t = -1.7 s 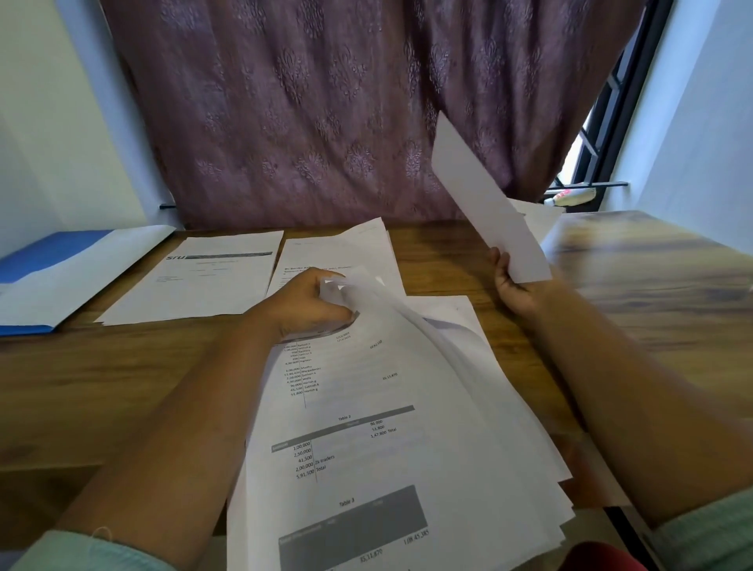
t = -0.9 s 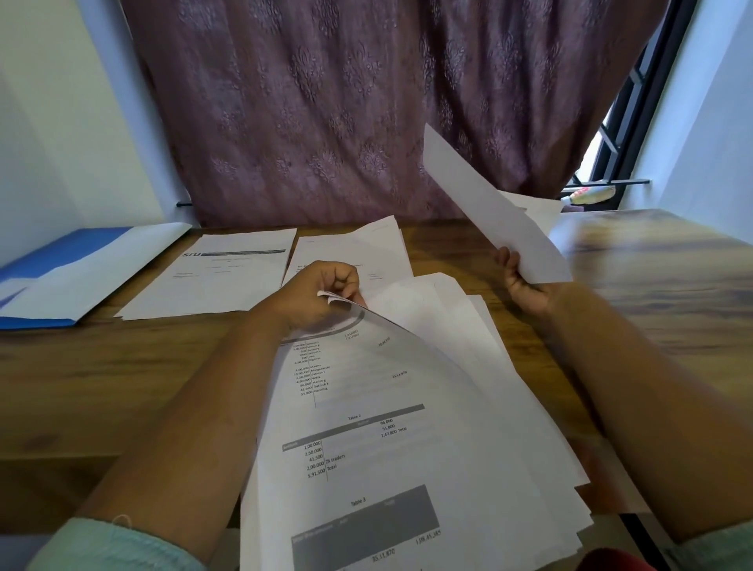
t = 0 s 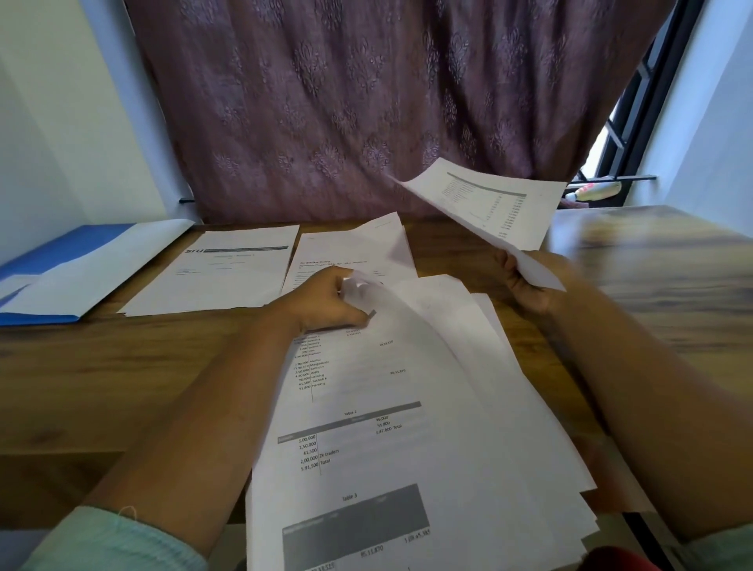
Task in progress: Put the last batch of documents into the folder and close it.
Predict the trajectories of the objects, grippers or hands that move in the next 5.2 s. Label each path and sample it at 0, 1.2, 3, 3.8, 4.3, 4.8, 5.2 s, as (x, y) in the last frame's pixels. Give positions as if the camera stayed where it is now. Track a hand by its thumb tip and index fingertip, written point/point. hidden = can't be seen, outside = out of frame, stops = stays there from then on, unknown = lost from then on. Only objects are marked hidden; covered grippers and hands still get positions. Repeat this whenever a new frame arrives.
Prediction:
stack of printed documents: (394, 438) (384, 434) (425, 438) (449, 432) (447, 429) (448, 426) (446, 440)
printed sheet with a long table: hidden (471, 221) (482, 305) (503, 181) (456, 229) stops
left hand: (375, 320)/(378, 286) (340, 294)/(346, 282) (382, 327)/(382, 283) (416, 327)/(391, 286) (415, 328)/(387, 270) (414, 326)/(391, 268) (395, 346)/(400, 307)

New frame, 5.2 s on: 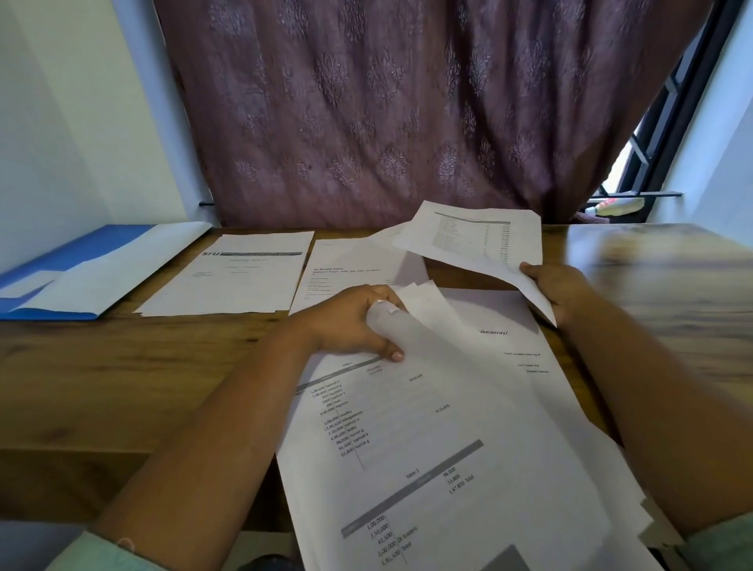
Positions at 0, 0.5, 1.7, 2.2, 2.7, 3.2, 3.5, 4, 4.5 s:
stack of printed documents: (453, 459) (452, 457) (433, 462) (418, 452) (422, 452) (423, 457) (424, 458) (420, 452) (423, 446)
printed sheet with a long table: (474, 243) (474, 239) (489, 234) hidden hidden hidden hidden hidden hidden
text sheet with conclusions heading: (514, 351) (514, 351) (514, 351) (514, 351) (525, 359) (514, 340) (494, 309) (476, 306) (467, 305)
left hand: (405, 360)/(412, 320) (403, 356)/(407, 310) (354, 319)/(359, 297) (393, 329)/(381, 296) (383, 331)/(385, 309) (365, 311)/(377, 304) (362, 318)/(382, 317) (363, 319)/(375, 313) (368, 317)/(390, 308)
right hand: (518, 266)/(518, 270) (517, 267)/(517, 272) (549, 225)/(543, 226) (457, 349)/(461, 363) (497, 304)/(490, 305) (514, 293)/(528, 266) (536, 244)/(531, 233) (535, 259)/(519, 255) (523, 265)/(508, 262)

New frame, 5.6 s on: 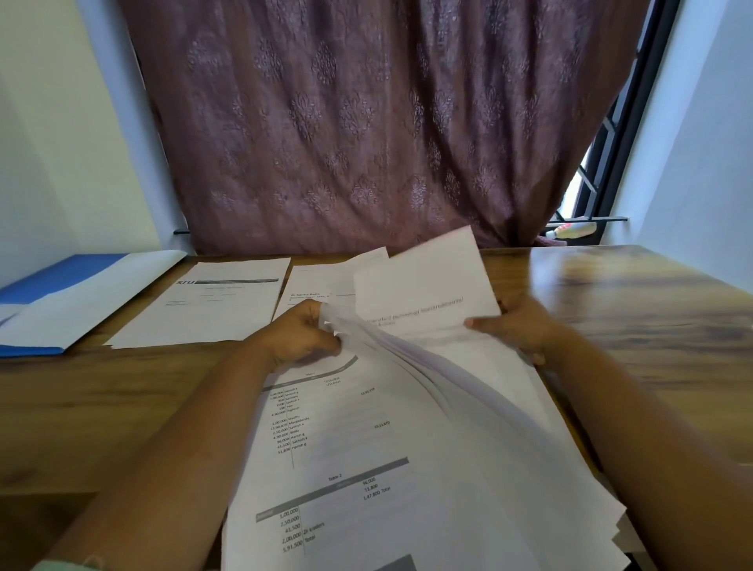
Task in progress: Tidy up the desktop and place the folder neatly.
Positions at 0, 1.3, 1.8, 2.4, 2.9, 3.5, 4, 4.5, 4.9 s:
stack of printed documents: (394, 469) (389, 455) (389, 452) (390, 451) (392, 450) (394, 452) (395, 453) stops
text sheet with conclusions heading: (441, 327) (480, 356) (455, 337) (436, 318) (451, 327) (501, 388) stops
left hand: (342, 350)/(360, 341) (335, 332)/(346, 309) (334, 334)/(347, 316) (330, 336)/(344, 321) (331, 338)/(345, 319) (356, 332)/(356, 313) (351, 346)/(345, 332) (350, 347)/(340, 329) (350, 355)/(364, 305)
right hand: (466, 322)/(467, 310) (477, 348)/(511, 330) (485, 337)/(501, 317) (502, 310)/(496, 300) (463, 320)/(464, 310) (434, 326)/(427, 314) (424, 331)/(418, 330) (428, 346)/(425, 338) (424, 354)/(420, 332)

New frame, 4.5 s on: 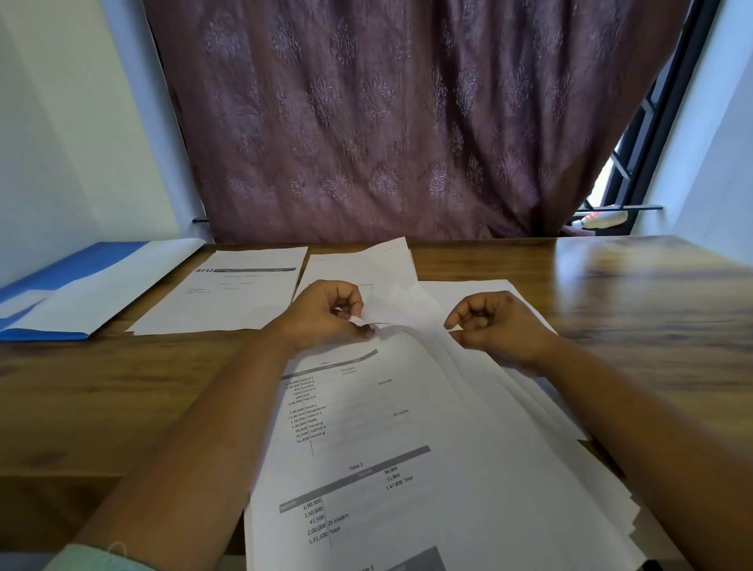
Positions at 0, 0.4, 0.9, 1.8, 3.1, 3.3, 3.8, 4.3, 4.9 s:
left hand: (369, 337)/(359, 319) (369, 346)/(384, 295) (366, 343)/(364, 329) (367, 345)/(380, 314) (370, 355)/(369, 341) (355, 350)/(365, 343) (350, 352)/(365, 314) (348, 364)/(344, 357) (361, 367)/(362, 350)
right hand: (450, 339)/(447, 330) (447, 347)/(442, 324) (444, 330)/(438, 327) (438, 337)/(439, 341) (409, 298)/(401, 302) (398, 314)/(406, 321) (400, 322)/(392, 321) (418, 312)/(426, 305) (411, 329)/(413, 309)

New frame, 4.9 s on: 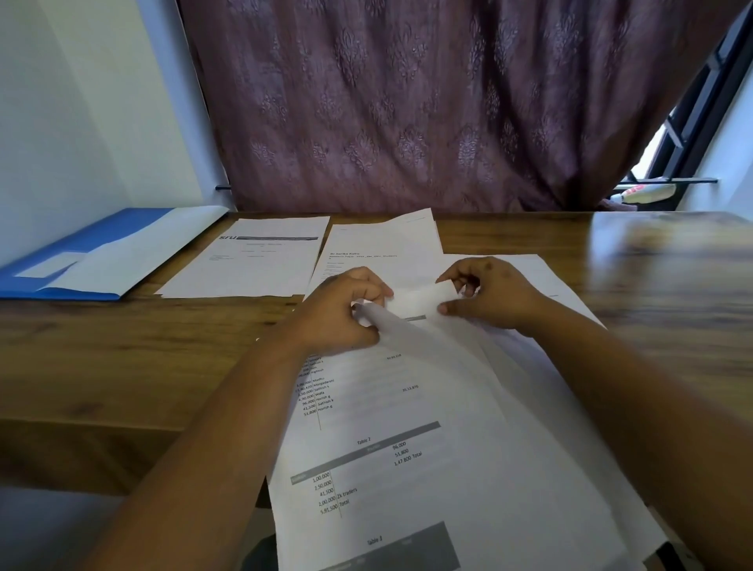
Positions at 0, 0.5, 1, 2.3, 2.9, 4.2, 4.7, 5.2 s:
stack of printed documents: (429, 433) (430, 438) (433, 439) (433, 438) (431, 438) (434, 443) (435, 444) (435, 450)
left hand: (384, 338)/(387, 320) (385, 336)/(389, 303) (390, 343)/(395, 328) (381, 337)/(394, 316) (384, 335)/(389, 295) (385, 325)/(386, 315) (380, 337)/(382, 319) (391, 329)/(403, 314)
right hand: (436, 302)/(439, 281) (443, 247)/(432, 279) (439, 296)/(451, 275) (441, 251)/(432, 248) (433, 316)/(432, 311) (462, 254)/(452, 260) (448, 326)/(446, 303) (478, 275)/(465, 280)

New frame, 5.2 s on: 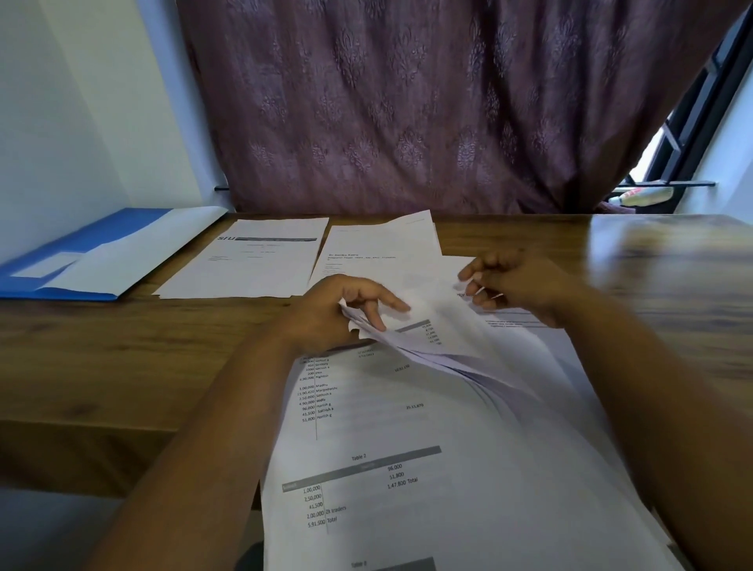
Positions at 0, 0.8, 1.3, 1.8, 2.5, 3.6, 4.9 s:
stack of printed documents: (433, 452) (434, 452) (433, 452) (434, 451) (434, 450) (439, 428) (493, 190)
left hand: (390, 330)/(402, 315) (380, 338)/(395, 329) (388, 345)/(394, 327) (387, 333)/(393, 280) (391, 333)/(400, 286) (395, 310)/(369, 253) (417, 200)/(402, 194)
right hand: (477, 277)/(464, 282) (451, 316)/(458, 303) (460, 279)/(449, 286) (441, 332)/(436, 326) (443, 314)/(439, 289) (465, 349)/(450, 329) (576, 192)/(622, 151)

